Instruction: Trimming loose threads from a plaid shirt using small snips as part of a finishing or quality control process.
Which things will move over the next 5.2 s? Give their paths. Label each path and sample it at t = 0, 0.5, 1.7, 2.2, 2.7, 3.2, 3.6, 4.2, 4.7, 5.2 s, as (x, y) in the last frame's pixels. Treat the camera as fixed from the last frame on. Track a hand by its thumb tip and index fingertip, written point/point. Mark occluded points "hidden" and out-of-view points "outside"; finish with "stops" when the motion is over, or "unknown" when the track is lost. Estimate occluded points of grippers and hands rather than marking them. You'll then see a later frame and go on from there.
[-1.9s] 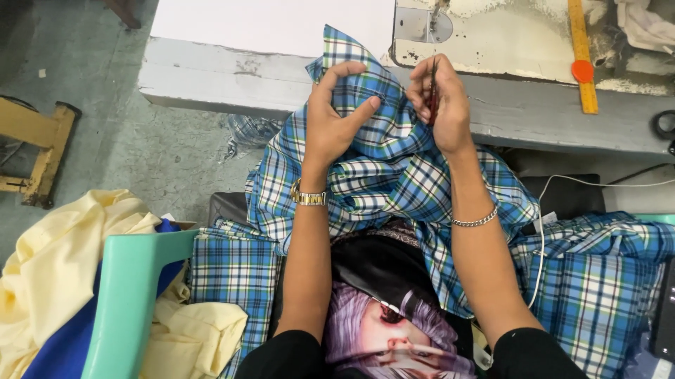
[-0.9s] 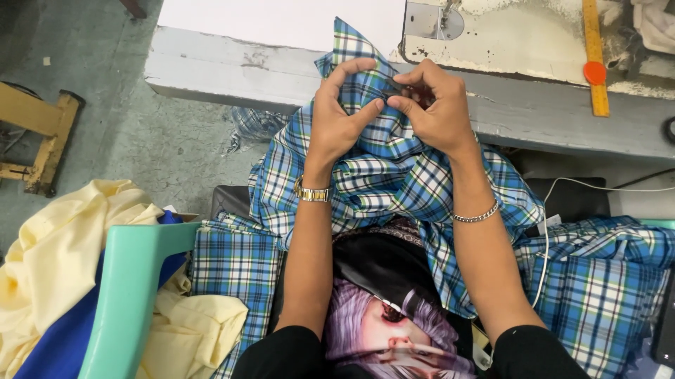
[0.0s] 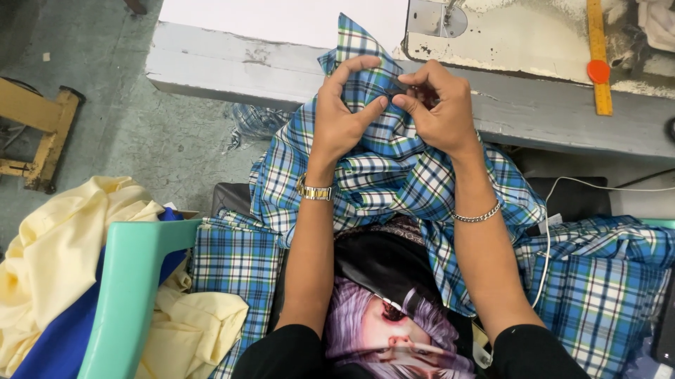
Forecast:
red-handled thread snips: (415, 92) (412, 93) (476, 60) (436, 78) (434, 83) (433, 87) (441, 84) (431, 89) (436, 88) (429, 88)
left hand: (386, 94)/(378, 63) (386, 95)/(381, 63) (388, 95)/(389, 84) (392, 94)/(383, 76) (386, 100)/(382, 83) (388, 103)/(385, 86) (387, 103)/(382, 84) (389, 104)/(387, 81) stops
right hand: (393, 94)/(404, 88) (390, 95)/(401, 91) (462, 53)/(452, 68) (404, 85)/(407, 86) (406, 87)/(408, 89) (399, 94)/(406, 95) (411, 88)/(412, 92) (406, 95)/(412, 91) (414, 87)/(417, 100) (430, 93)/(411, 93)

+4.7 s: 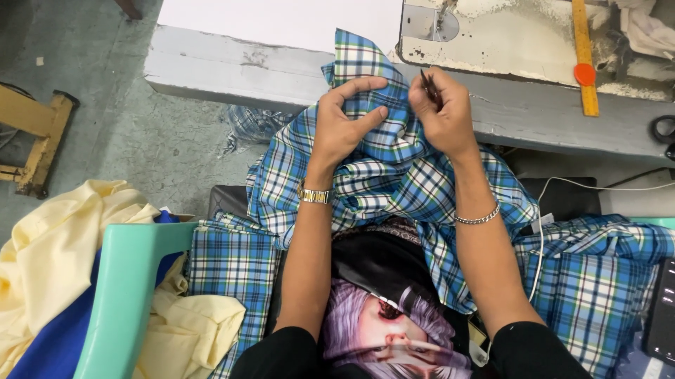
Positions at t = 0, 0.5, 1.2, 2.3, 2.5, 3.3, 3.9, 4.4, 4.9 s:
blue plaid garment: (390, 174) (390, 173) (389, 173) (389, 172) (390, 172) (389, 175) (386, 178) (377, 179) (379, 179)
red-handled thread snips: (431, 89) (424, 89) (415, 104) (419, 102) (420, 102) (419, 104) (432, 77) (429, 80) (426, 79)
left hand: (387, 107)/(383, 83) (386, 108)/(383, 82) (384, 107)/(380, 82) (370, 109)/(369, 79) (372, 112)/(370, 79) (373, 111)/(372, 81) (319, 152)/(317, 131) unknown
right hand: (411, 89)/(413, 102) (426, 94)/(407, 95) (390, 107)/(403, 118) (395, 109)/(400, 108) (397, 109)/(400, 108) (402, 106)/(406, 112) (428, 78)/(433, 98) (422, 75)/(416, 95) (422, 78)/(415, 94)

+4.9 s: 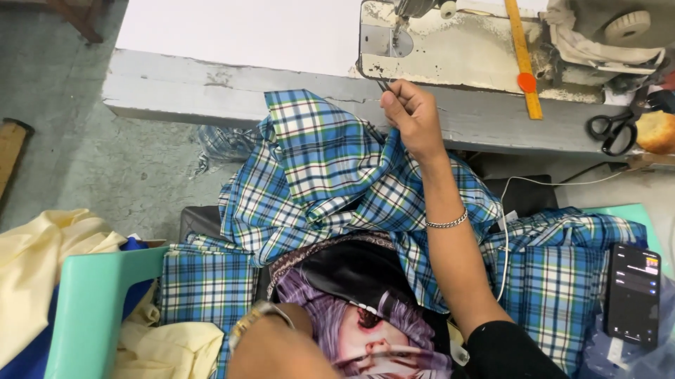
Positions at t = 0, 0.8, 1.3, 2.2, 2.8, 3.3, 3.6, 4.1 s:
blue plaid garment: (353, 189) (358, 189) (361, 190) (364, 190) (365, 189) (347, 190) (344, 185) (307, 213)
red-handled thread snips: (390, 93) (395, 92) (396, 90) (399, 112) (395, 115) (462, 91) (505, 90) (512, 97)
left hand: (326, 330)/(318, 308) (332, 140)/(328, 140) (343, 135)/(339, 129) (362, 125)/(351, 115) (346, 114)/(347, 107) (316, 116)/(313, 108) (284, 121)/(281, 128) (173, 180)/(151, 200)
right hand: (386, 91)/(381, 107) (388, 91)/(385, 104) (389, 90)/(385, 101) (381, 110)/(379, 115) (379, 112)/(378, 121) (434, 92)/(442, 83) (466, 95)/(466, 90) (364, 193)/(342, 166)

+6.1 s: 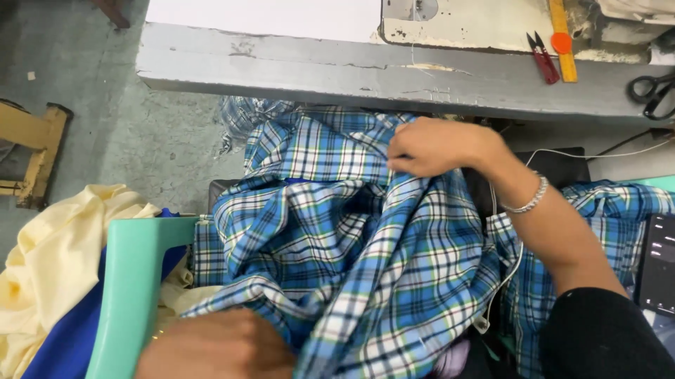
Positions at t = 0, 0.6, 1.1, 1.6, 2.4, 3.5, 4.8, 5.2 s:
blue plaid garment: (353, 242) (383, 237) (416, 188) (393, 168) (399, 169) (382, 172) stops
red-handled thread snips: (543, 59) (543, 59) (543, 59) (543, 59) (543, 59) (397, 31) (394, 46) (391, 51)
left hand: outside/(283, 342) (342, 144)/(332, 153) (366, 63)/(363, 62) (369, 17)/(332, 49) (414, 45)/(414, 56) (352, 26)/(357, 35) (351, 30)/(354, 41) (351, 32)/(355, 42)
right hand: (388, 170)/(406, 174) (470, 203)/(418, 190) (525, 146)/(527, 147) (453, 71)/(445, 71) (518, 34)/(549, 35) (383, 30)/(382, 39) (376, 50)/(385, 47) (375, 55)/(383, 52)

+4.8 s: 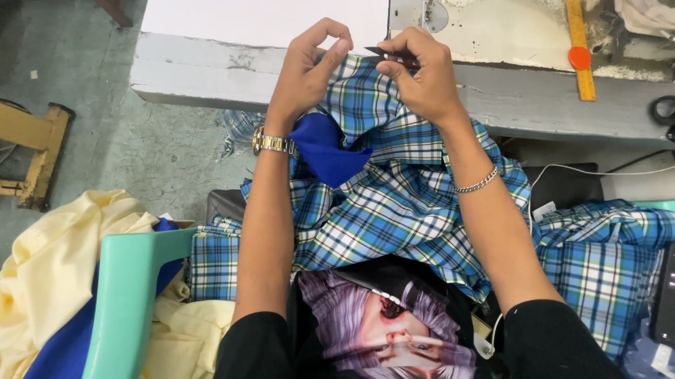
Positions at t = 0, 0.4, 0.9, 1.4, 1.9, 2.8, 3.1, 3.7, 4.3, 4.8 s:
red-handled thread snips: (394, 57) (391, 63) (391, 64) (393, 65) (391, 64) (406, 49) (412, 54) (481, 36) (447, 37) (445, 40)
left hand: (347, 42)/(351, 53) (348, 44)/(352, 53) (353, 50)/(356, 59) (349, 49)/(354, 59) (350, 49)/(355, 58) (163, 85)/(136, 55) (165, 126)/(175, 124) (298, 85)/(293, 100) (346, 1)/(356, 1) (407, 75)/(381, 71)
right hand: (376, 60)/(385, 57) (374, 66)/(383, 62) (374, 67)/(379, 64) (373, 67)/(381, 66) (375, 66)/(384, 69) (382, 54)/(396, 62) (386, 44)/(395, 49) (450, 30)/(454, 48) (431, 46)/(440, 60) (429, 48)/(439, 60)

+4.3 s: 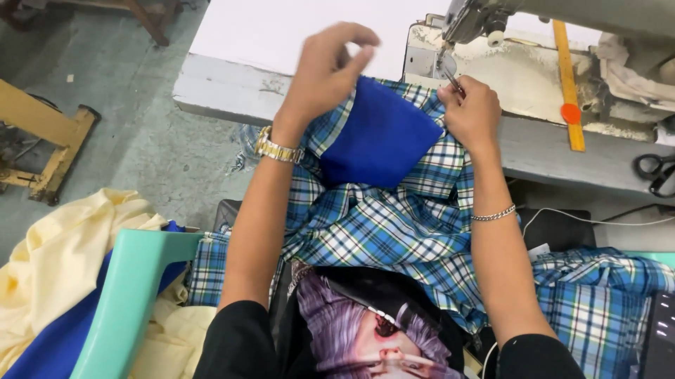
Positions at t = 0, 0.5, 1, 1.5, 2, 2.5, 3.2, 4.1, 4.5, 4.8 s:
red-handled thread snips: (455, 84) (453, 86) (451, 88) (449, 88) (452, 88) (406, 92) (391, 82) (389, 90) (375, 84) (367, 81)
left hand: (372, 47)/(380, 48) (418, 112)/(395, 106) (427, 106)/(408, 108) (424, 98)/(414, 105) (414, 69)/(404, 86) (368, 17)/(376, 33) (311, 19)/outside (360, 71)/(349, 78) (356, 65)/(347, 77) (352, 59)/(342, 74)
right hand: (440, 91)/(447, 103) (438, 92)/(446, 103) (435, 92)/(444, 104) (434, 93)/(442, 99) (433, 88)/(448, 84) (388, 94)/(400, 95) (382, 76)/(385, 80) (381, 83)/(394, 79) (365, 81)/(388, 70) (357, 75)/(381, 65)

